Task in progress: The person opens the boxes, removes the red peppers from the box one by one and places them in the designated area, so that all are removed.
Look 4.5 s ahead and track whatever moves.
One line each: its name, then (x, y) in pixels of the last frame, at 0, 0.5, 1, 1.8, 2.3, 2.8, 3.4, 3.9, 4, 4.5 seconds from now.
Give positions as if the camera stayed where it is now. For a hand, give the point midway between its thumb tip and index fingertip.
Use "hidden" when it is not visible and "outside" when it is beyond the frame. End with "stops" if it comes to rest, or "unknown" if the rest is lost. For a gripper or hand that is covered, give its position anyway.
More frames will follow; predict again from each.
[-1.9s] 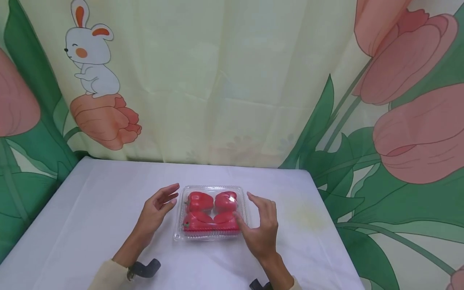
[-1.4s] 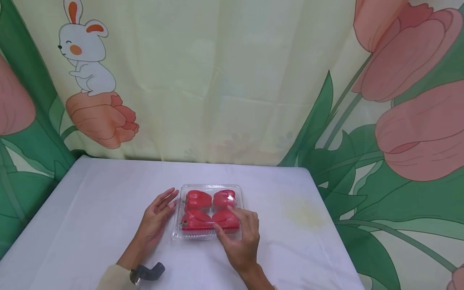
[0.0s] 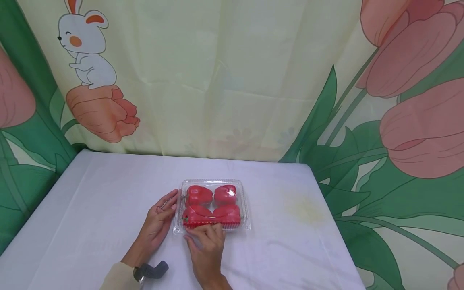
clear plastic clamshell box lid: (212, 203) (212, 201) (213, 200) (213, 194) (214, 189) (217, 184) (219, 177) (219, 171) stops
right hand: (187, 231) (189, 229) (189, 226) (196, 212) (198, 202) (198, 195) (201, 181) (219, 170) (223, 167) (239, 161)

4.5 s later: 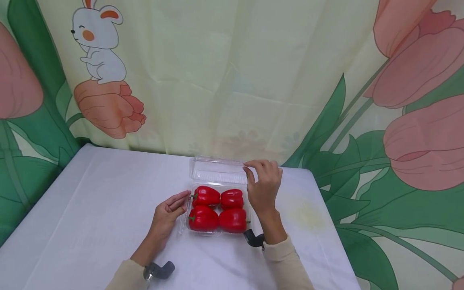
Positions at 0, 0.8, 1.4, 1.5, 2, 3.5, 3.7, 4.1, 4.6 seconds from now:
clear plastic clamshell box lid: (227, 169) (227, 167) (227, 164) (227, 164) (225, 162) (221, 160) stops
right hand: (247, 164) (264, 157) (266, 155) (266, 155) (261, 156) (251, 174) stops

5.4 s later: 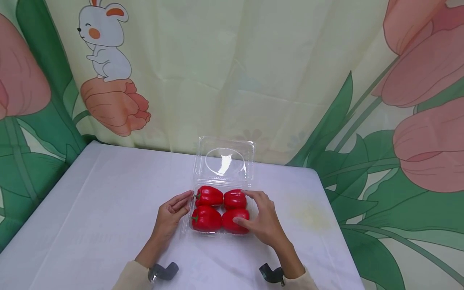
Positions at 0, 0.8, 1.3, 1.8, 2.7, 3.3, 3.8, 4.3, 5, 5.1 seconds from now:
large red bell pepper: (236, 221) (237, 220) (237, 219) (239, 216) (250, 207) (259, 201) (266, 199) (271, 200) stops
right hand: (240, 207) (239, 220) (239, 219) (241, 217) (253, 208) (263, 202) (270, 198) (275, 198) stops

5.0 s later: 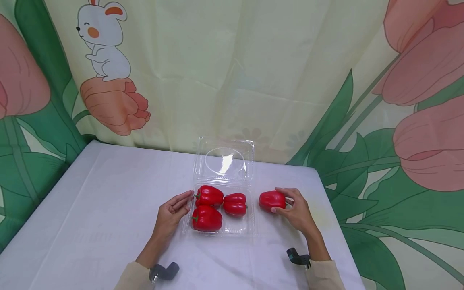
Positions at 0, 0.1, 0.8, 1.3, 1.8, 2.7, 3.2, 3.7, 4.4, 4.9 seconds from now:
right hand: (276, 199) (276, 199) (276, 199) (275, 195) (267, 196) (243, 204) (236, 205) (235, 206) (236, 205) (239, 203)

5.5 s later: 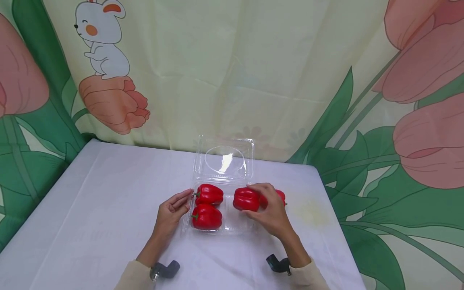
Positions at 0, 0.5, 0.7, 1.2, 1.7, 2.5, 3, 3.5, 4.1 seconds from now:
small red bell pepper: (246, 199) (257, 198) (261, 197) (271, 193) (281, 192) (295, 192) (298, 195) (301, 196) (301, 201)
right hand: (247, 200) (258, 199) (263, 198) (273, 194) (284, 192) (299, 192) (301, 194) (305, 194) (305, 199)

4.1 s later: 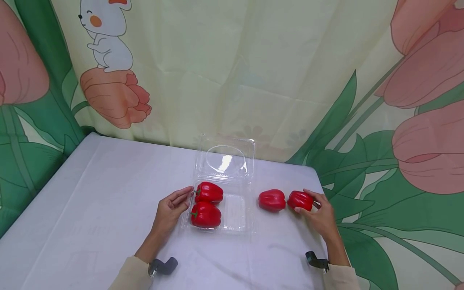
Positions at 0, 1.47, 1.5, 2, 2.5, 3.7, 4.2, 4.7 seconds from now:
right hand: (304, 199) (300, 199) (299, 198) (294, 194) (281, 193) (253, 197) (242, 200) (232, 202)

